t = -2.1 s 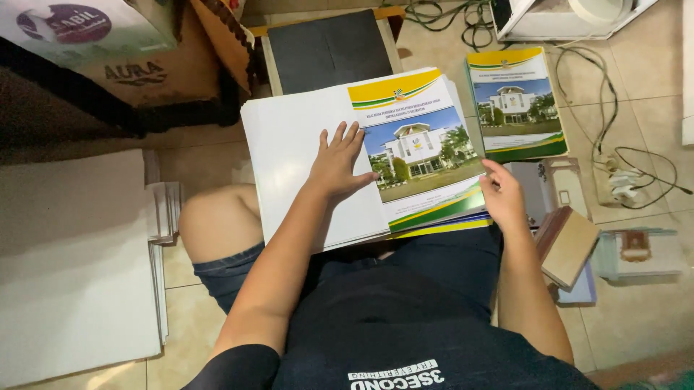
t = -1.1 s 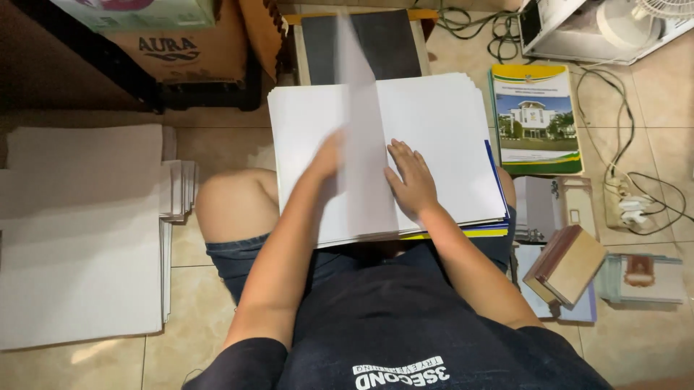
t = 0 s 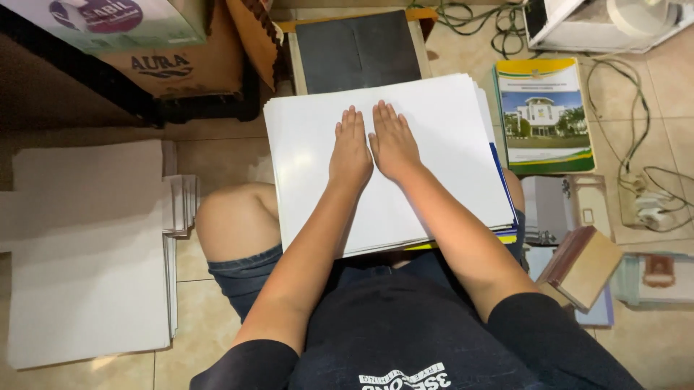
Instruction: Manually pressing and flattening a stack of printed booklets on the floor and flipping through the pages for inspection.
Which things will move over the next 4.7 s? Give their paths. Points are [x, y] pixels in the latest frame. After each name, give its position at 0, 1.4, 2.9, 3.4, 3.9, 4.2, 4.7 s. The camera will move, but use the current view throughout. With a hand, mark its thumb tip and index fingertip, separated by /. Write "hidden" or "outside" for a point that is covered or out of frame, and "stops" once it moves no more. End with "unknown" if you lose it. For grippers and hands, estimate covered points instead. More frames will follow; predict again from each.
left hand: [362, 138]/[358, 113] [359, 144]/[360, 120] [394, 186]/[387, 159] [380, 141]/[377, 117] [368, 141]/[367, 118] stops
right hand: [372, 135]/[375, 109] [367, 118]/[371, 92] [412, 133]/[421, 110] [412, 133]/[421, 111] [384, 203]/[381, 173] [379, 130]/[380, 105] [393, 187]/[389, 162]

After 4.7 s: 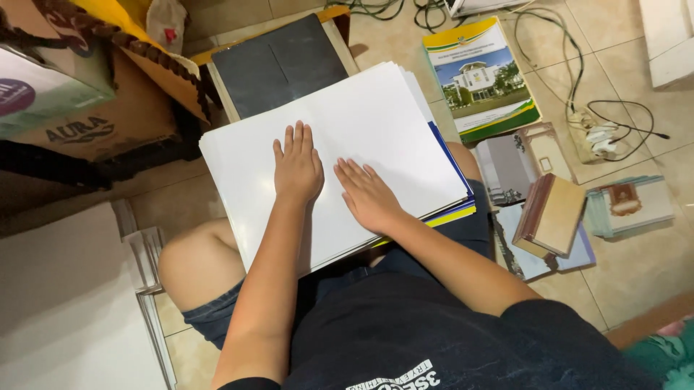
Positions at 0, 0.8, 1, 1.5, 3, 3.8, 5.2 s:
folded printed booklet cover: [334, 168] [330, 168] [328, 169] [328, 166] [263, 190] [263, 190] hidden
folded printed booklet cover: [481, 78] [481, 78] [481, 78] [479, 74] [381, 151] [366, 153] [336, 170]
left hand: [312, 152]/[306, 129] [309, 151]/[303, 128] [308, 150]/[301, 127] [308, 148]/[301, 126] [342, 160]/[316, 133] [340, 164]/[319, 136] [290, 147]/[275, 127]
right hand: [344, 191]/[335, 168] [444, 111]/[438, 108] [449, 118]/[456, 109] [456, 119]/[459, 120] [456, 154]/[451, 140] [449, 159]/[444, 145] [335, 179]/[328, 156]

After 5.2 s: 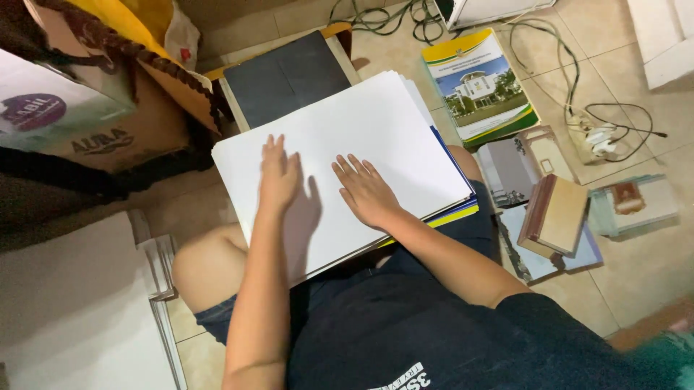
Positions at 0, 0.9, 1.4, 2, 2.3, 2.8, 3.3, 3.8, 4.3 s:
left hand: [297, 157]/[282, 138] [309, 156]/[305, 132] [308, 154]/[302, 133] [311, 153]/[300, 136] [310, 151]/[299, 135] [314, 151]/[303, 136] [312, 151]/[302, 136] [313, 151]/[303, 136] [309, 147]/[300, 134]
right hand: [341, 188]/[334, 166] [340, 193]/[335, 168] [313, 145]/[313, 120] [325, 159]/[322, 133] [313, 142]/[315, 117] [335, 186]/[331, 158] [320, 155]/[320, 131] [324, 164]/[318, 138] [331, 183]/[328, 156]

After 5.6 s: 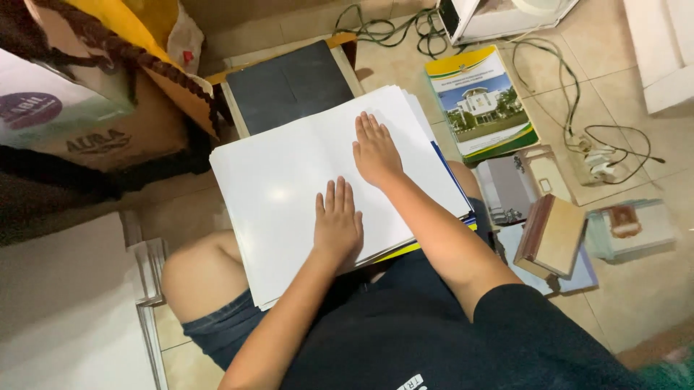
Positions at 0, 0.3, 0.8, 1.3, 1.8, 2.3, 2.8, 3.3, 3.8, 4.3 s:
left hand: [358, 213]/[348, 187] [337, 157]/[323, 138] [327, 165]/[322, 143] [315, 161]/[308, 134] [315, 158]/[306, 133] [317, 161]/[307, 135] [311, 156]/[305, 134] stops
right hand: [356, 142]/[359, 121] [357, 143]/[359, 121] [353, 148]/[360, 124] [350, 220]/[347, 192] [339, 185]/[334, 159] [323, 157]/[320, 131] [346, 207]/[340, 180] [315, 147]/[314, 123] [335, 190]/[327, 161] [330, 170]/[322, 144]

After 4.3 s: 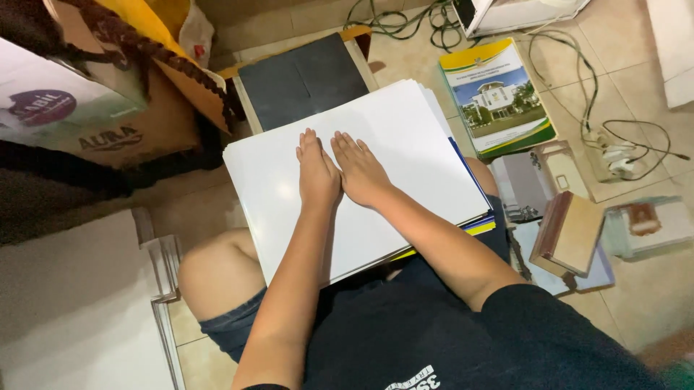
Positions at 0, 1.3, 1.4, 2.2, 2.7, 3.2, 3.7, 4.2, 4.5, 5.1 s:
left hand: [321, 153]/[312, 132] [178, 243]/[170, 242] [181, 245]/[181, 248] [174, 248]/[179, 264] [336, 160]/[332, 152] [330, 160]/[332, 144] stops
right hand: [340, 168]/[333, 141] [336, 161]/[334, 138] [335, 161]/[333, 137] [334, 160]/[333, 134] [338, 158]/[333, 136] [363, 191]/[346, 172] [349, 155]/[334, 136] [359, 173]/[347, 152] [349, 153]/[336, 134] [346, 151]/[335, 130]

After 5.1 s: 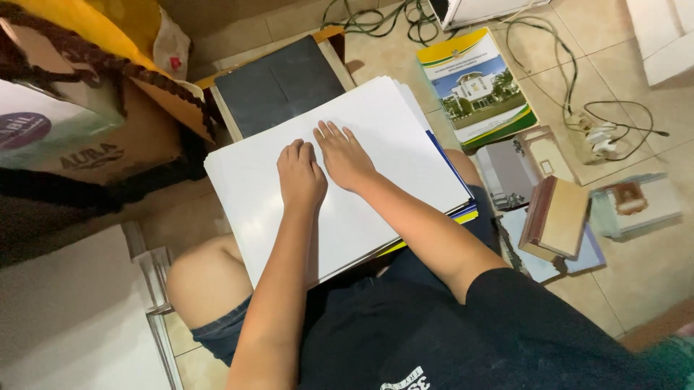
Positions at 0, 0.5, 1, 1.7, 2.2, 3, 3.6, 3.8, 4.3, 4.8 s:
left hand: [312, 163]/[312, 147] [311, 162]/[312, 146] [311, 153]/[308, 144] [352, 196]/[334, 173] [326, 139]/[312, 120] [308, 153]/[300, 129] stops
right hand: [328, 152]/[316, 131] [350, 197]/[338, 177] [353, 144]/[349, 125] [354, 146]/[349, 127] [355, 144]/[350, 125] [331, 177]/[324, 153] [333, 185]/[325, 162] [316, 156]/[307, 134] [330, 185]/[322, 160] [331, 160]/[329, 136]

